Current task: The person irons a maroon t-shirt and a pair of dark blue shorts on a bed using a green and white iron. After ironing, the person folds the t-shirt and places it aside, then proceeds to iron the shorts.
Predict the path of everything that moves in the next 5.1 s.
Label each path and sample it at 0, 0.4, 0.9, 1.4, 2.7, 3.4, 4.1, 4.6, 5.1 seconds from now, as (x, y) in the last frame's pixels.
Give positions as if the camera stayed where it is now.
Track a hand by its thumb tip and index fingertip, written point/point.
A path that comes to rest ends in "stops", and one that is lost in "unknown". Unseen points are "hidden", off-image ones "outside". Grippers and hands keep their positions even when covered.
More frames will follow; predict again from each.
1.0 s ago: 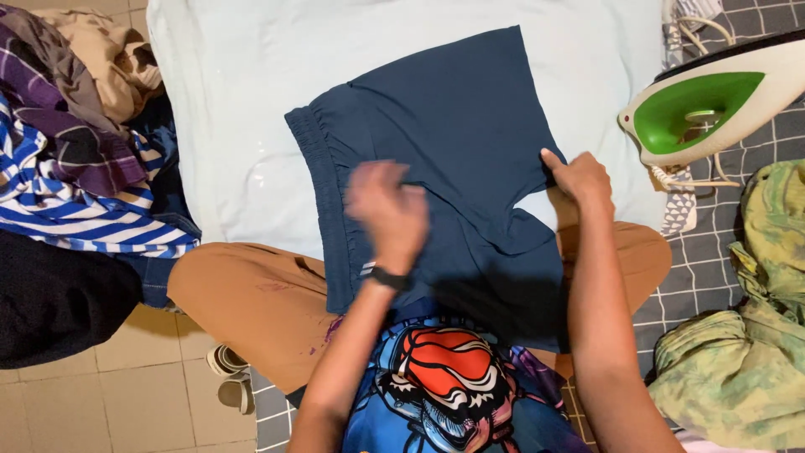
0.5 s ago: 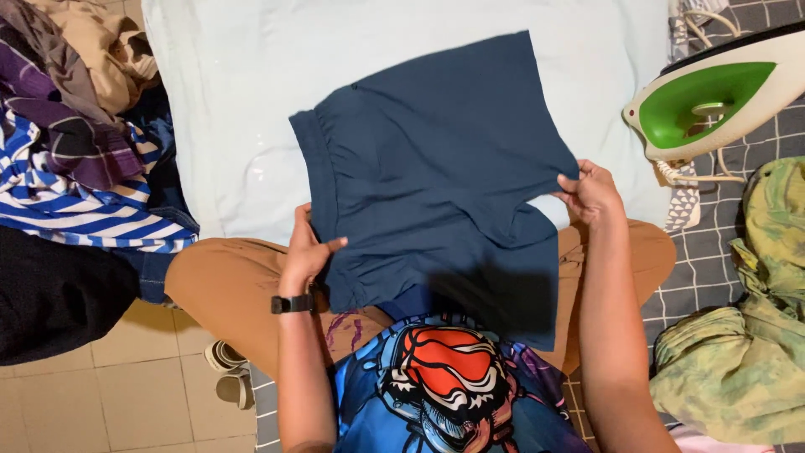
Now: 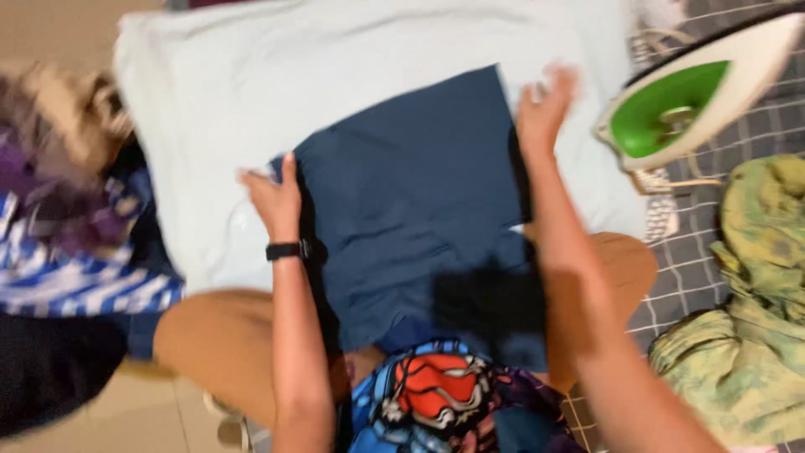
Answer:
green and white iron: (692, 98) (683, 103) (649, 147) (571, 144) (510, 150) (504, 165) (502, 175) (489, 155) (459, 131)
left hand: (293, 159)/(248, 166) (480, 150)/(465, 115) (581, 204)/(596, 169) (534, 260)/(527, 220) (470, 171)/(456, 130) (465, 181)/(431, 140) (460, 186)/(431, 144) (451, 182)/(422, 150) (433, 173)/(406, 134)
right hand: (562, 88)/(612, 80) (657, 134)/(688, 132) (620, 158)/(633, 157) (567, 147)/(591, 100) (503, 151)/(505, 119) (501, 162)/(501, 131) (500, 172)/(498, 144) (485, 148)/(480, 118) (459, 127)/(457, 94)

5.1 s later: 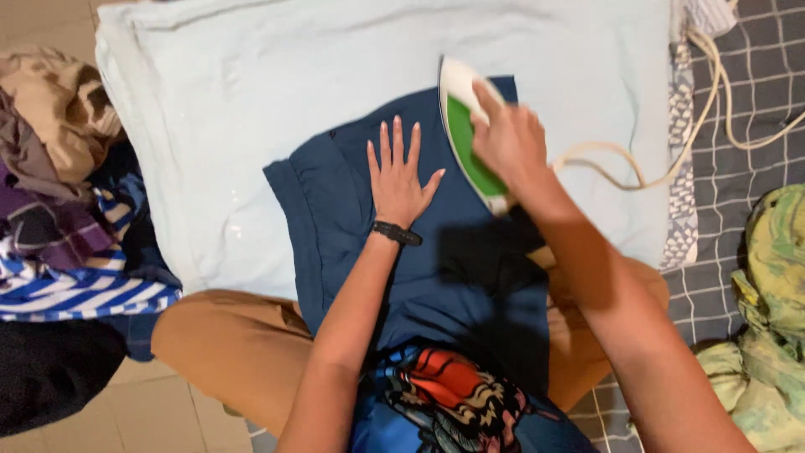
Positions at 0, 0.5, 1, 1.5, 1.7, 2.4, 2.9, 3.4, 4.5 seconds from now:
green and white iron: (475, 132) (495, 196) (478, 145) (424, 144) (442, 139) (471, 163) (476, 182) (517, 191) (424, 204)
left hand: (440, 169)/(415, 124) (440, 189)/(407, 134) (419, 183)/(384, 138) (396, 205)/(381, 160) (391, 215)/(377, 164) (429, 221)/(380, 149) (408, 250)/(380, 165) (402, 257)/(380, 168) (320, 201)/(297, 200)
right hand: (476, 124)/(476, 85) (498, 199)/(482, 165) (475, 134)/(469, 98) (404, 148)/(387, 119) (434, 131)/(418, 100) (473, 171)/(458, 141) (468, 212)/(444, 193) (518, 207)/(494, 186) (422, 221)/(400, 199)

